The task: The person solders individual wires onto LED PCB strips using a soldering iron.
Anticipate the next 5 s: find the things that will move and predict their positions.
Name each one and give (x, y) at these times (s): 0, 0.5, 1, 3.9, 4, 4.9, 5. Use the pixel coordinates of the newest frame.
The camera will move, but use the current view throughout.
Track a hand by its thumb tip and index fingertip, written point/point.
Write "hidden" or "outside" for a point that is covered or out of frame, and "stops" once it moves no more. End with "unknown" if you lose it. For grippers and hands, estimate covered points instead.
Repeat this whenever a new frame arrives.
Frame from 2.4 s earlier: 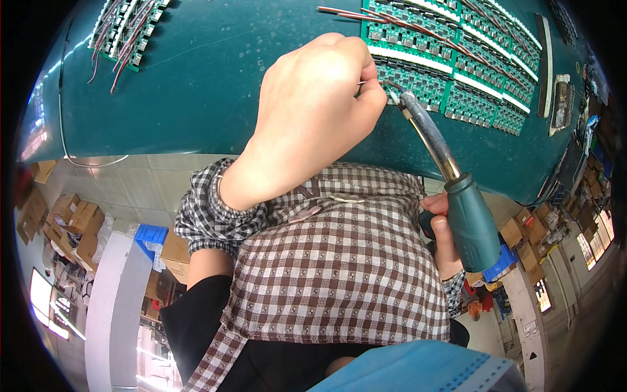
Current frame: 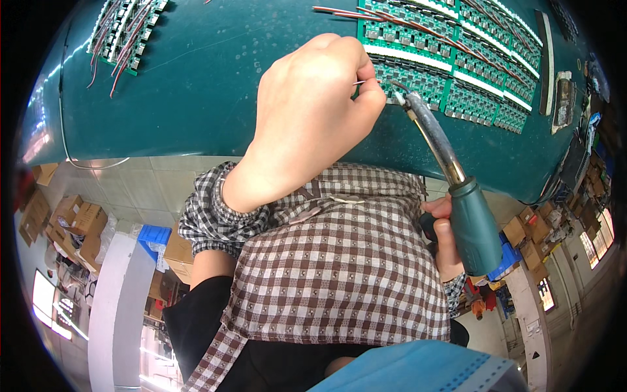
green soldering gun: (468, 204) (464, 202) (469, 205) (468, 205) (468, 206) (496, 200) (503, 198)
right hand: (437, 219)/(438, 205) (416, 224)/(445, 191) (436, 221)/(437, 206) (435, 221)/(436, 208) (435, 222)/(437, 207) (474, 215)/(472, 186) (481, 214)/(482, 180)

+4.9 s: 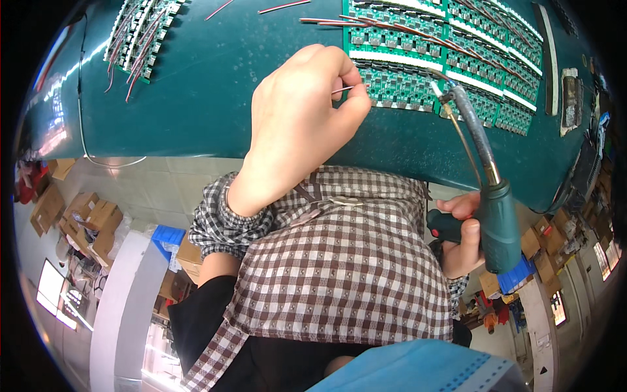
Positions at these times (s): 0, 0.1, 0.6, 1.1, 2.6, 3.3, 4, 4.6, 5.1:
green soldering gun: (497, 206) (505, 203) (533, 198) (570, 210) (534, 182) (538, 178) (531, 181) (508, 216) (495, 214)
short red and white wire: (284, 6) (284, 6) (299, 4) (274, 12) (286, 33) (394, 99) (339, 92) (369, 96) (364, 90)
left hand: (350, 88)/(343, 83) (346, 89)/(341, 80) (283, 6)/(274, 0) (258, 17)/(254, 16) (282, 30)/(277, 24) (381, 108)/(378, 91) (339, 98)/(336, 88) (369, 90)/(367, 88) (367, 87)/(366, 83)
right hand: (473, 222)/(473, 192) (481, 221)/(483, 186) (515, 208)/(513, 179) (562, 196)/(565, 196) (531, 206)/(510, 175) (521, 200)/(508, 154) (498, 187)/(511, 158) (487, 239)/(489, 189) (474, 235)/(478, 191)

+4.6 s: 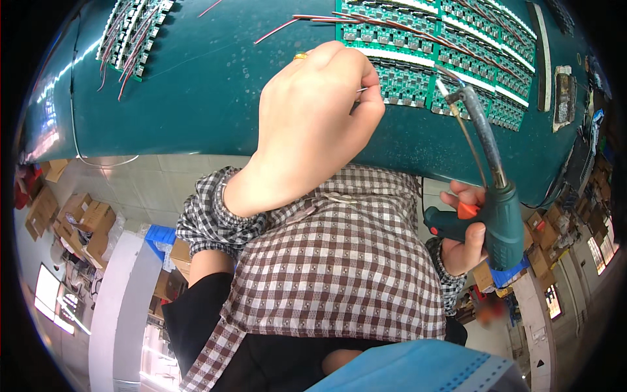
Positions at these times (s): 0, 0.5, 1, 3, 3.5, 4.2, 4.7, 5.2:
green soldering gun: (501, 208) (488, 206) (483, 206) (463, 204) stops
right hand: (480, 230)/(481, 181) (467, 226)/(470, 184) (457, 225)/(461, 186) (413, 221)/(432, 200) (413, 219)/(432, 200) (417, 222)/(436, 201) (416, 224)/(435, 204) (411, 225)/(435, 202)

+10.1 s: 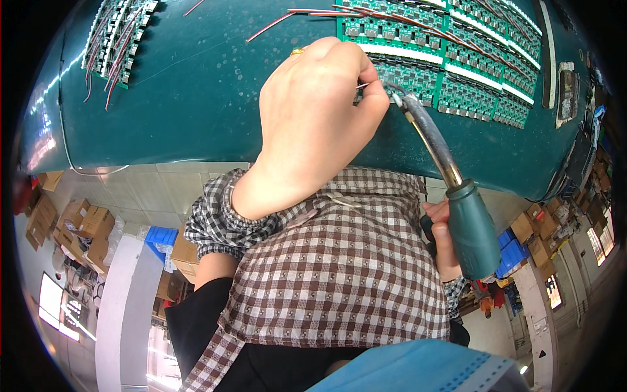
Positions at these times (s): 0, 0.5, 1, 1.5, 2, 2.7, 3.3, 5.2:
green soldering gun: (467, 207) (477, 209) (499, 199) (500, 196) (504, 197) (506, 198) (509, 198) (520, 194)
short red and white wire: (269, 27) (269, 27) (269, 27) (269, 27) (269, 27) (269, 27) (269, 27) (301, 41)
left hand: (365, 82)/(362, 79) (367, 82)/(363, 80) (356, 115)/(383, 91) (349, 119)/(374, 87) (344, 117)/(381, 89) (351, 114)/(386, 88) (349, 114)/(383, 92) (295, 48)/(284, 44)
right hand: (413, 228)/(442, 199) (445, 226)/(447, 200) (477, 214)/(480, 184) (481, 213)/(482, 183) (480, 215)/(483, 179) (481, 217)/(484, 184) (487, 216)/(488, 181) (503, 212)/(502, 174)

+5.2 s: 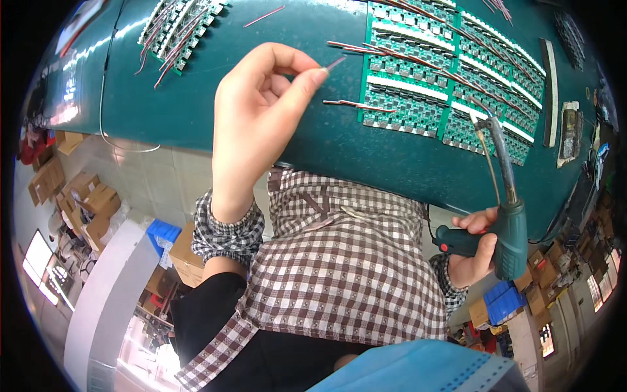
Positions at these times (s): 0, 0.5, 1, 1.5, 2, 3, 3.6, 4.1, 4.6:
green soldering gun: (510, 223) (509, 192) (511, 187) (525, 232) (559, 199) (526, 235) (507, 228) (495, 232) (474, 234)
short red and white wire: (323, 71) (429, 190) (428, 178) (383, 107) (324, 103) (340, 99) (377, 115) stops
left hand: (318, 76)/(310, 71) (401, 188)/(429, 190) (423, 181)/(426, 173) (384, 104)/(386, 99) (332, 100)/(329, 98) (343, 95)/(342, 93) (376, 113)/(378, 110) (383, 110)/(382, 108) (383, 109)/(382, 107)
right hand: (491, 240)/(495, 205) (446, 197)/(481, 169) (455, 187)/(483, 162) (502, 245)/(509, 209) (547, 191)/(553, 192) (520, 256)/(508, 225) (491, 248)/(493, 206) (473, 249)/(479, 212) (444, 248)/(445, 232)

